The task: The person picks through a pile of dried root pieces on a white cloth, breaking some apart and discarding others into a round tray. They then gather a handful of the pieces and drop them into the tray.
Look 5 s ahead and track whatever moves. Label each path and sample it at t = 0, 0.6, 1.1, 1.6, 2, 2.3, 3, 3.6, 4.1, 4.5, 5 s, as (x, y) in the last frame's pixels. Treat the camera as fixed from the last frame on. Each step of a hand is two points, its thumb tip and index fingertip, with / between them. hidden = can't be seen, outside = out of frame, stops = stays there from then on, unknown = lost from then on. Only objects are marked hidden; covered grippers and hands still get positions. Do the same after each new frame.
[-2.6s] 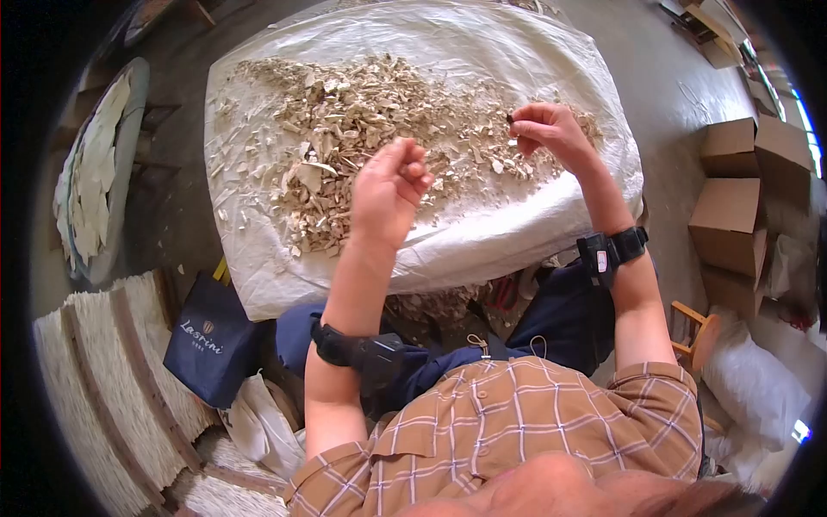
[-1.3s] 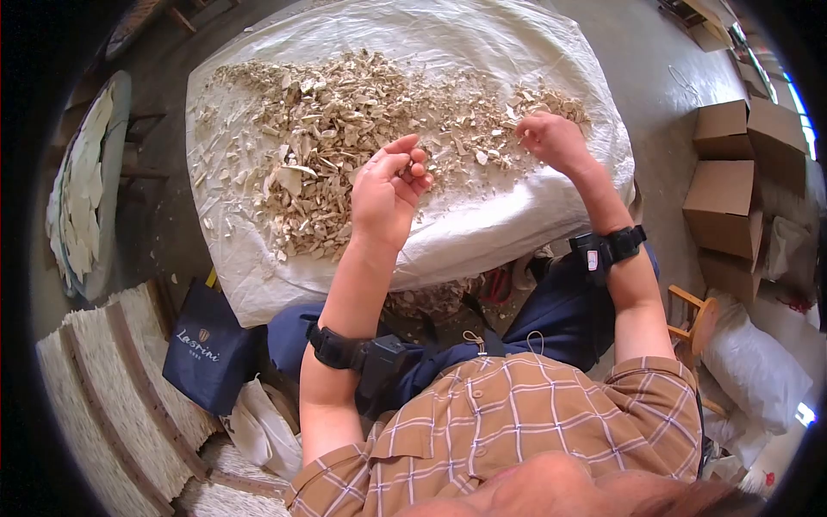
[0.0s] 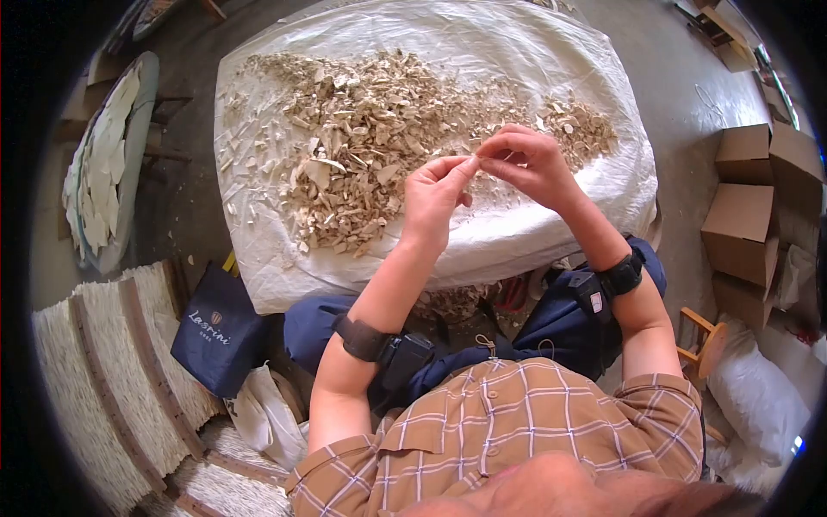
handful of dark root bits: hidden hidden hidden (465, 189) (461, 186) hidden hidden hidden (441, 182) stops
small tan root piece: (476, 156) (474, 158) (476, 159) (477, 165) (480, 145) (476, 152) (477, 155) (484, 165) (440, 160) hidden hidden
left hand: (470, 158)/(475, 163) (467, 157)/(472, 164) (466, 159)/(472, 164) (461, 160)/(467, 167) (457, 164)/(467, 166) (460, 159)/(473, 156) (472, 163)/(480, 158) (475, 166)/(481, 166) (434, 156)/(436, 173) (434, 152)/(445, 160) (436, 156)/(446, 162)
right hand: (487, 162)/(482, 148) (484, 162)/(481, 158) (488, 156)/(479, 158) (488, 156)/(477, 159) (491, 146)/(480, 148) (490, 149)/(478, 151) (489, 150)/(481, 150) (538, 143)/(536, 136) (536, 163)/(534, 162) (540, 147)/(532, 143) (551, 138)/(548, 139)

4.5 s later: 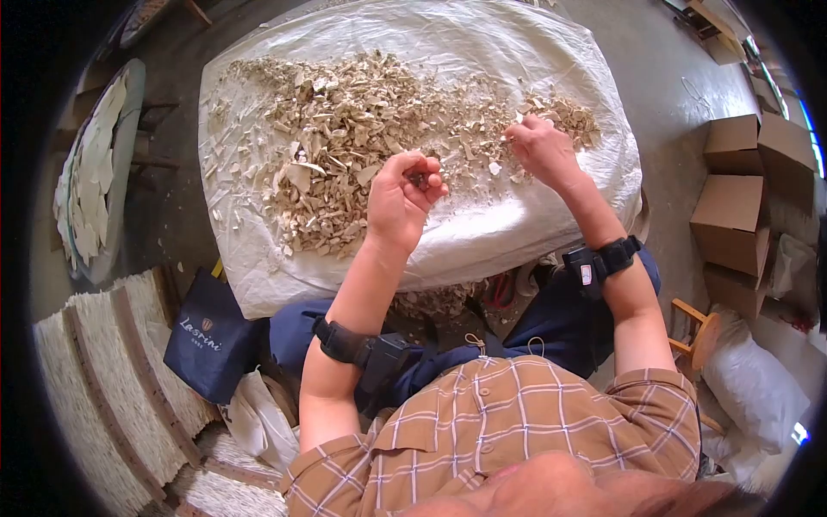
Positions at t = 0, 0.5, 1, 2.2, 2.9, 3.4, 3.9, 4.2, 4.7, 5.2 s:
handful of dark root bits: (417, 180) (415, 180) (421, 182) (441, 192) (436, 195) (437, 194) (446, 194) (444, 194) stops
left hand: (410, 152)/(421, 159) (412, 155)/(422, 161) (418, 157)/(427, 161) (437, 171)/(458, 170) (432, 171)/(453, 171) (431, 172)/(453, 171) (441, 172)/(464, 172) (437, 172)/(461, 172) (440, 170)/(463, 168) (433, 169)/(455, 168)
right hand: (520, 143)/(512, 139) (531, 133)/(528, 135) (521, 136)/(526, 135) (508, 126)/(506, 123) (509, 121)/(507, 120) (516, 109)/(516, 110) (509, 132)/(502, 131) (499, 127)/(502, 126) (470, 159)/(462, 157) (512, 160)/(510, 160)

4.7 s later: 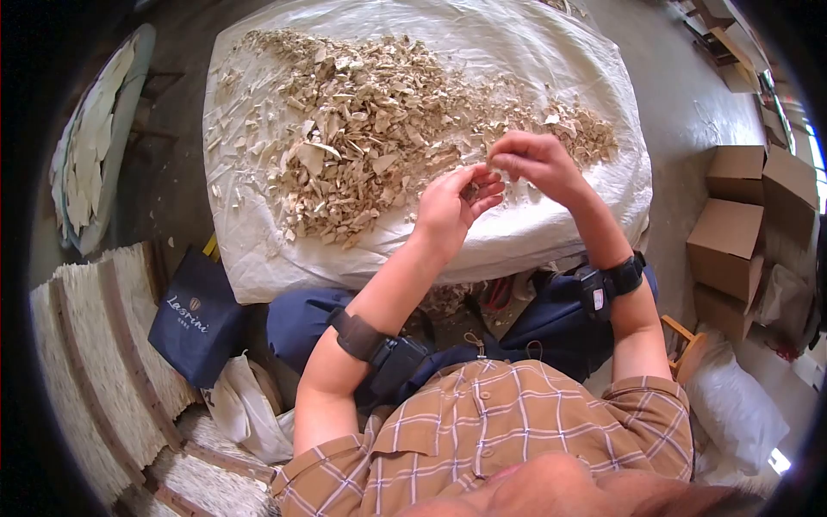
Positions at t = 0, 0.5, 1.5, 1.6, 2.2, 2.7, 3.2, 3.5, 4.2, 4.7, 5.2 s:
handful of dark root bits: (469, 191) (463, 190) (469, 194) (467, 190) (462, 183) (430, 162) (367, 143) (339, 148) (330, 159) (385, 153) (448, 164)
left hand: (466, 168)/(489, 169) (459, 166)/(481, 168) (467, 168)/(490, 171) (463, 167)/(485, 168) (456, 160)/(479, 162) (417, 137)/(439, 135) (343, 122)/(369, 111) (313, 128)/(337, 114) (306, 138)/(331, 124) (368, 126)/(394, 119) (441, 139)/(461, 139)
right hand: (499, 160)/(491, 158) (535, 166)/(532, 165) (503, 177)/(499, 172) (514, 168)/(510, 164) (529, 157)/(526, 153) (540, 138)/(534, 136) (547, 160)/(546, 149) (576, 140)/(573, 138) (565, 140)/(563, 139) (560, 135)/(558, 134) (485, 139)/(475, 137)

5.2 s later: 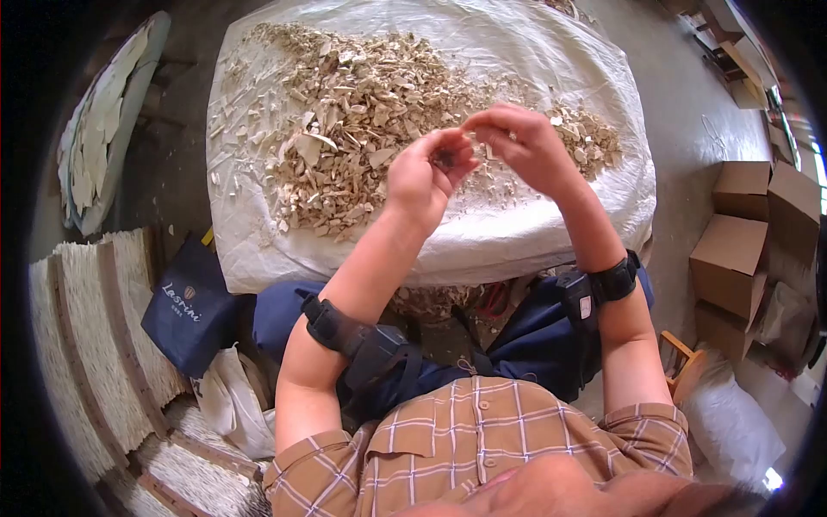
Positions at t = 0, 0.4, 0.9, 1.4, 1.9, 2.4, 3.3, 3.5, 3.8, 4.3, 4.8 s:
handful of dark root bits: (443, 158) (384, 130) (386, 127) (388, 129) (391, 128) (390, 129) (391, 134) (389, 132) (396, 133) (471, 184) (423, 162)
left hand: (437, 132)/(458, 133) (368, 106)/(390, 101) (371, 101)/(394, 97) (373, 104)/(396, 98) (375, 100)/(400, 98) (374, 102)/(400, 97) (374, 105)/(400, 103) (374, 105)/(399, 102) (381, 106)/(406, 106) (467, 155)/(490, 162) (415, 137)/(436, 140)
right hand: (481, 131)/(471, 129) (501, 137)/(501, 135) (503, 138)/(501, 134) (532, 132)/(533, 126) (530, 146)/(527, 146) (503, 150)/(505, 151) (504, 150)/(506, 150) (515, 144)/(518, 143) (531, 177)/(533, 175) (488, 174)/(492, 169) (531, 173)/(526, 171)

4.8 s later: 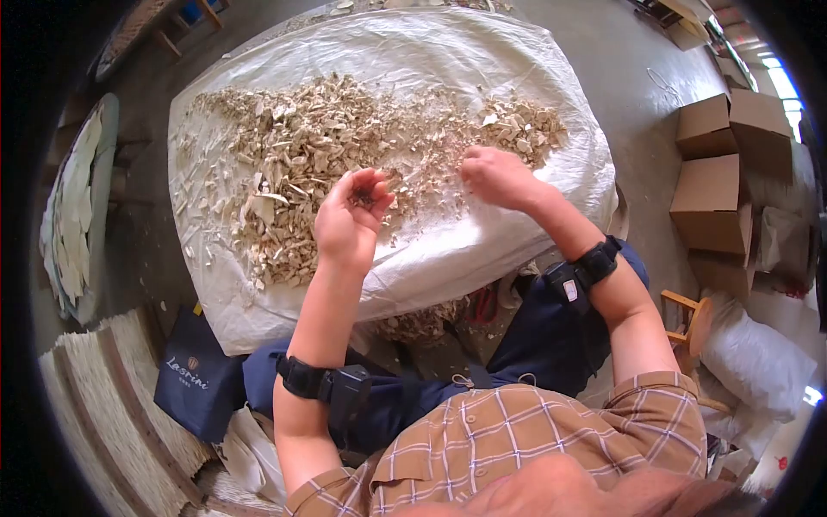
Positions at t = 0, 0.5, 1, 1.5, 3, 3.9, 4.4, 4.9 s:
right hand: (475, 177)/(470, 176) (515, 128)/(507, 114) (487, 136)/(488, 134) (485, 127)/(490, 127) (518, 126)/(513, 121) (515, 135)/(514, 137) (511, 133)/(513, 135) (496, 128)/(501, 128)

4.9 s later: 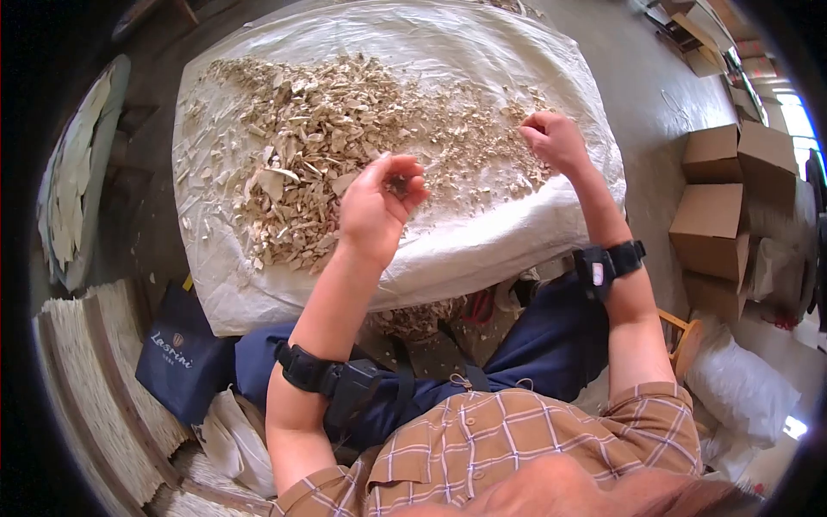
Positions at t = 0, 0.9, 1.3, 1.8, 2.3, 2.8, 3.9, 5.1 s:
handful of dark root bits: (397, 185) (345, 162) (342, 161) (347, 164) (388, 176) (340, 156) hidden hidden
small pale root piece: hidden hidden hidden hidden hidden hidden (453, 170) (463, 141)
left hand: (386, 157)/(406, 160) (327, 133)/(348, 128) (322, 133)/(344, 129) (329, 136)/(352, 133) (375, 151)/(394, 145) (320, 134)/(336, 130) (445, 175)/(449, 186) (455, 148)/(464, 163)
right hand: (521, 131)/(524, 131) (442, 130)/(447, 134) (445, 134)/(445, 133) (434, 133)/(441, 136) (402, 152)/(394, 135) (413, 160)/(418, 156) (464, 162)/(457, 161) (468, 141)/(453, 145)

